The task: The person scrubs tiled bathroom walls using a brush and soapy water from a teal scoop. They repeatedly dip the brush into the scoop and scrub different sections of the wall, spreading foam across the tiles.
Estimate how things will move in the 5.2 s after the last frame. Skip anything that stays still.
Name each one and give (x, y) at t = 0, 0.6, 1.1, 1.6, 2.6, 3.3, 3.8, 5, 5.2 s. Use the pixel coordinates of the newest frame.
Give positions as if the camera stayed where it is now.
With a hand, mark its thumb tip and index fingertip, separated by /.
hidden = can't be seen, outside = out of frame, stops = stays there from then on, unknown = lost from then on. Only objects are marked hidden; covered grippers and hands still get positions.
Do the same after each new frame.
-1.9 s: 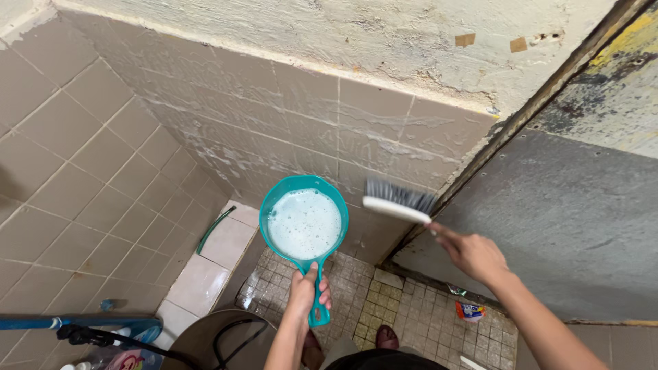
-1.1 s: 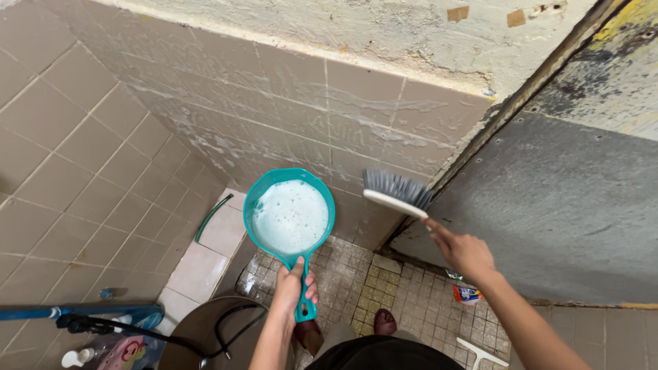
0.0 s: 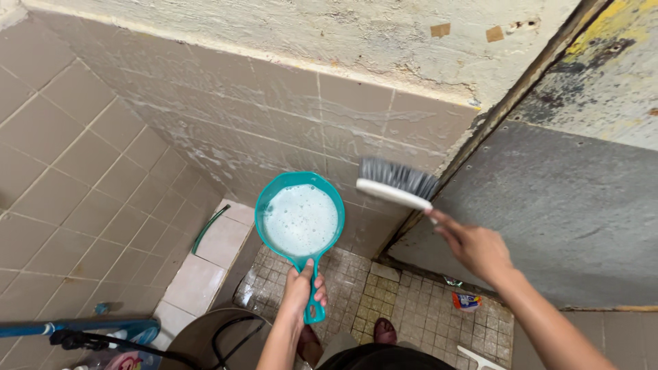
teal plastic scoop: (300, 219) (300, 220) (296, 220) (280, 221) (236, 229) (222, 233) (222, 228) (242, 225) (256, 222)
white scrub brush with grey bristles: (396, 188) (383, 199) (391, 170) (343, 173) (221, 227) (207, 221) (243, 189) (315, 176) (335, 174)
left hand: (311, 259)/(316, 271) (310, 260)/(315, 274) (309, 259)/(314, 272) (293, 260)/(298, 269) (247, 266)/(252, 279) (233, 263)/(238, 274) (233, 266)/(237, 277) (254, 263)/(258, 274) (268, 258)/(271, 269)
right hand: (438, 233)/(432, 209) (417, 238)/(412, 218) (434, 219)/(427, 193) (389, 228)/(384, 200) (256, 266)/(255, 244) (245, 265)/(244, 241) (279, 240)/(278, 218) (351, 212)/(345, 197) (373, 213)/(366, 195)

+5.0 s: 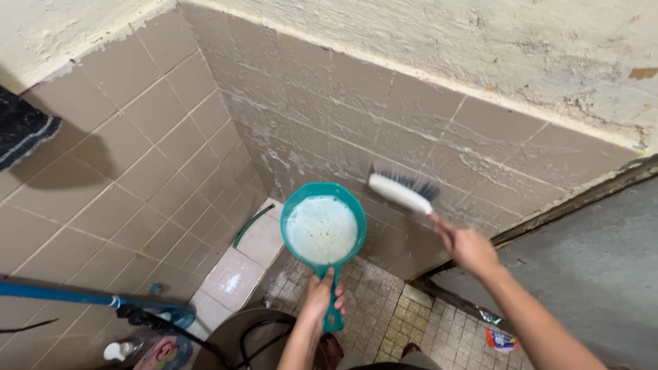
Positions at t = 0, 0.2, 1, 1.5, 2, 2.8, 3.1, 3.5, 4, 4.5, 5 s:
teal plastic scoop: (324, 228) (338, 227) (383, 238) (402, 251) (408, 258) (400, 258) (380, 257) (333, 237) (307, 206) (265, 197) (251, 189)
white scrub brush with grey bristles: (401, 191) (423, 192) (468, 238) (476, 251) (489, 246) (468, 222) (415, 180) (370, 165) (345, 152) (322, 150) (300, 137)
left hand: (331, 269)/(334, 280) (347, 266)/(349, 277) (394, 279)/(397, 291) (417, 292)/(423, 303) (426, 299)/(432, 310) (422, 296)/(426, 307) (400, 294)/(408, 304) (354, 272)/(361, 280) (326, 240)/(333, 250) (284, 230)/(292, 237) (267, 220)/(274, 231)
right hand: (437, 233)/(430, 217) (462, 238)/(454, 219) (507, 275)/(495, 256) (514, 288)/(502, 269) (525, 292)/(516, 270) (510, 269)/(501, 247) (452, 229)/(445, 209) (412, 205)/(404, 187) (382, 192)/(375, 176) (357, 184)/(351, 170) (333, 169)/(329, 156)

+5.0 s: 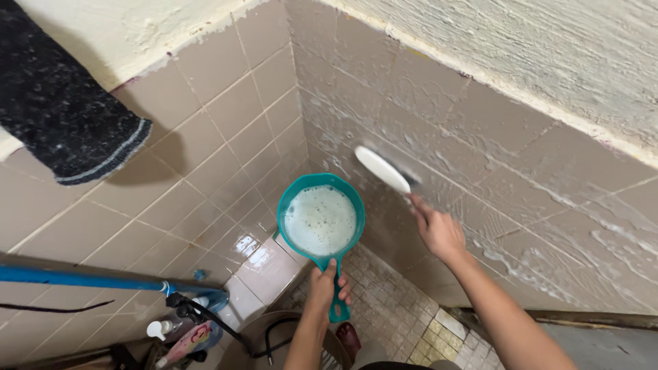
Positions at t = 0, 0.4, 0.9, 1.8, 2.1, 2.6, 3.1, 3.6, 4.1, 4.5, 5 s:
teal plastic scoop: (321, 219) (314, 210) (284, 202) (266, 198) (261, 195) (246, 215) (242, 209) (295, 224) (338, 258) (352, 284) (338, 275)
white scrub brush with grey bristles: (383, 170) (370, 179) (356, 163) (344, 151) (323, 132) (320, 123) (312, 160) (316, 222) (353, 233) (358, 245) (345, 238)
left hand: (333, 258)/(339, 272) (329, 256)/(332, 268) (310, 252)/(316, 265) (300, 248)/(307, 261) (295, 250)/(300, 264) (282, 268)/(288, 280) (283, 259)/(289, 272) (325, 265)/(331, 274) (353, 277)/(363, 292) (360, 282)/(368, 291) (348, 267)/(354, 272)
right hand: (415, 215)/(412, 197) (399, 213)/(394, 198) (377, 194)/(375, 180) (368, 189)/(367, 174) (345, 166)/(346, 154) (342, 166)/(344, 156) (342, 197)/(339, 183) (353, 257)/(346, 241) (399, 282)/(390, 256) (409, 296)/(396, 266) (374, 276)/(367, 253)

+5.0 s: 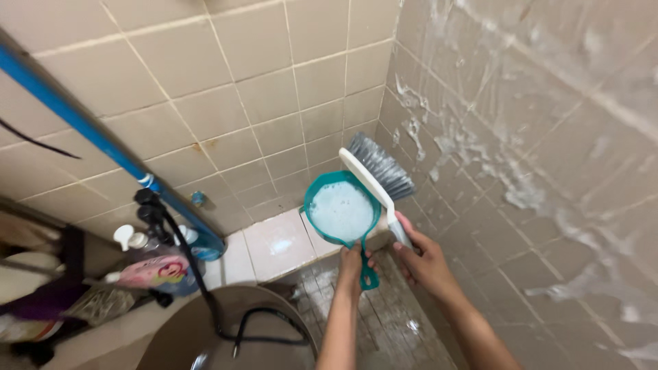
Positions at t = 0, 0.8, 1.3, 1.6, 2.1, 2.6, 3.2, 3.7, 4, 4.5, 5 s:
teal plastic scoop: (341, 210) (328, 214) (325, 215) (321, 219) stops
white scrub brush with grey bristles: (372, 177) (382, 147) (384, 97) (380, 117) (379, 124) (374, 120) (376, 95) (376, 112) (389, 133) (403, 153) (424, 171)
left hand: (358, 239)/(364, 249) (341, 229)/(345, 231) (339, 231)/(345, 232) (321, 222)/(312, 230) (344, 214)/(330, 213) (345, 215)/(330, 211) (352, 219)/(338, 212) (357, 221)/(345, 215) (355, 222)/(344, 215) (354, 221)/(346, 216) (363, 222)/(361, 214)
right hand: (395, 248)/(396, 214) (392, 202)/(397, 171) (392, 144)/(396, 109) (386, 159)/(390, 128) (385, 158)/(391, 129) (385, 157)/(389, 128) (389, 137)/(392, 106) (390, 153)/(394, 124) (397, 182)/(404, 150) (416, 202)/(411, 180) (429, 230)/(424, 221)

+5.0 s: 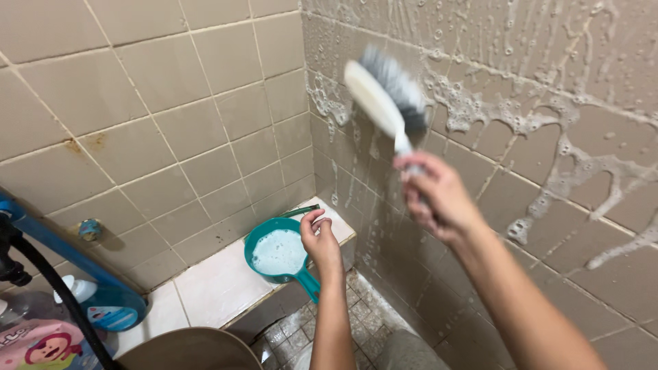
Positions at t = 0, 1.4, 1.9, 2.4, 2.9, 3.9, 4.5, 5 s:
white scrub brush with grey bristles: (378, 99) (495, 74) (468, 140) (519, 190) (561, 189) outside outside outside
left hand: (326, 221)/(321, 212) (377, 232)/(375, 215) (424, 266)/(431, 224) (420, 260)/(427, 219) (421, 253)/(421, 213) (424, 266)/(439, 234) (425, 277)/(444, 246) (428, 279)/(440, 247)
right hand: (404, 175)/(394, 167) (566, 201)/(561, 194) (529, 248)/(525, 246) (614, 325)/(610, 316) outside outside outside outside

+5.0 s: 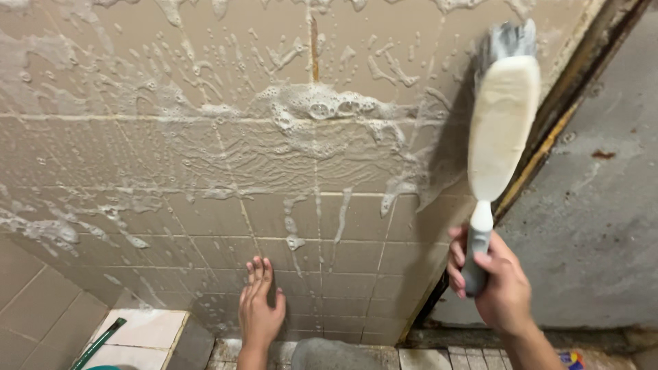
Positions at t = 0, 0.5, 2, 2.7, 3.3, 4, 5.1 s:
white scrub brush with grey bristles: (503, 125) (474, 140) (446, 180) (461, 104) (417, 165) (452, 147) (338, 147)
left hand: (277, 291)/(266, 258) (271, 284)/(257, 251) (273, 278)/(260, 246) (267, 282)/(261, 248) (268, 282)/(261, 249) (267, 283)/(261, 248) (268, 291)/(261, 256)
right hand: (479, 251)/(456, 224) (449, 255)/(459, 221) (459, 262)/(461, 234) (470, 222)/(470, 193) (450, 260)/(449, 230) (476, 241)/(473, 214) (381, 244)/(377, 221)

